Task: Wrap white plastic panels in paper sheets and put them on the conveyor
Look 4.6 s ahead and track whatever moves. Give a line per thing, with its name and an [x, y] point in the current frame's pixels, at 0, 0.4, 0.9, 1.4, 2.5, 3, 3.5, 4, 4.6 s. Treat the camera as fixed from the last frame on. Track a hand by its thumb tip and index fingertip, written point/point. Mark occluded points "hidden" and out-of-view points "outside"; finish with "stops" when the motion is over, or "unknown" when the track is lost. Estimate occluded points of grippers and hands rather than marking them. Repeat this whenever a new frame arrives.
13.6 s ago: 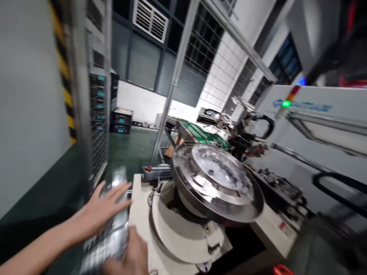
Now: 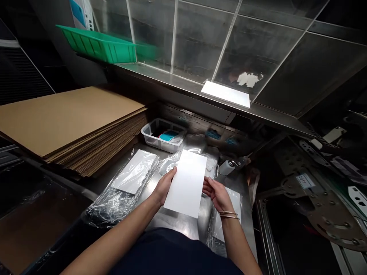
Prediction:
white plastic panel: [186, 183] [188, 177] [186, 177] [205, 176] [202, 193] [190, 184] [194, 185] [193, 185] [188, 189]
left hand: [177, 167]/[185, 168] [178, 164]/[186, 170] [177, 164]/[184, 166] [205, 192]/[198, 169] [191, 195]/[187, 170] [184, 165]/[193, 176] [185, 170]/[191, 179] [186, 174]/[193, 183] [187, 218]/[190, 173]
right hand: [209, 177]/[203, 177] [205, 192]/[199, 194] [204, 192]/[196, 192] [207, 186]/[195, 181] unknown

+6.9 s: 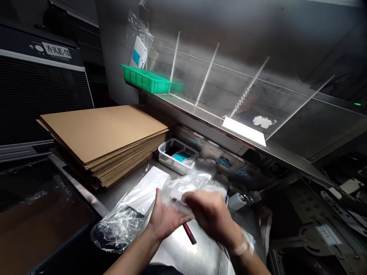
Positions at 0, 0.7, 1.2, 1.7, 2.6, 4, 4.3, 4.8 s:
white plastic panel: [175, 202] hidden hidden hidden [151, 183] stops
white plastic panel: hidden hidden hidden outside [211, 210] [188, 189] [191, 189] [191, 191]
clear plastic bag: [182, 194] hidden hidden hidden [146, 188] stops
small white wipe: hidden hidden hidden hidden hidden [225, 175] [226, 182] [230, 194]
right hand: [187, 201]/[179, 204] outside/[244, 269] unknown

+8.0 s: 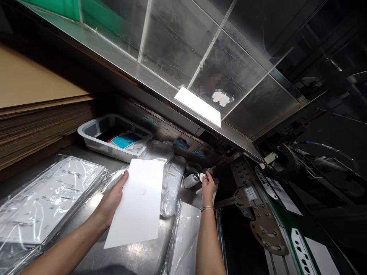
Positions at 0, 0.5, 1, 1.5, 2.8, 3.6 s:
white plastic panel: hidden [144, 196] [135, 204] [135, 203] [134, 208] [114, 242]
small white wipe: [202, 177] [159, 194] [132, 205] [178, 194] [171, 167] [143, 194]
right hand: [204, 176]/[202, 171] [168, 191]/[164, 186] [142, 203]/[138, 201] [180, 196]/[180, 191] [173, 167]/[170, 166] [149, 200]/[141, 197]

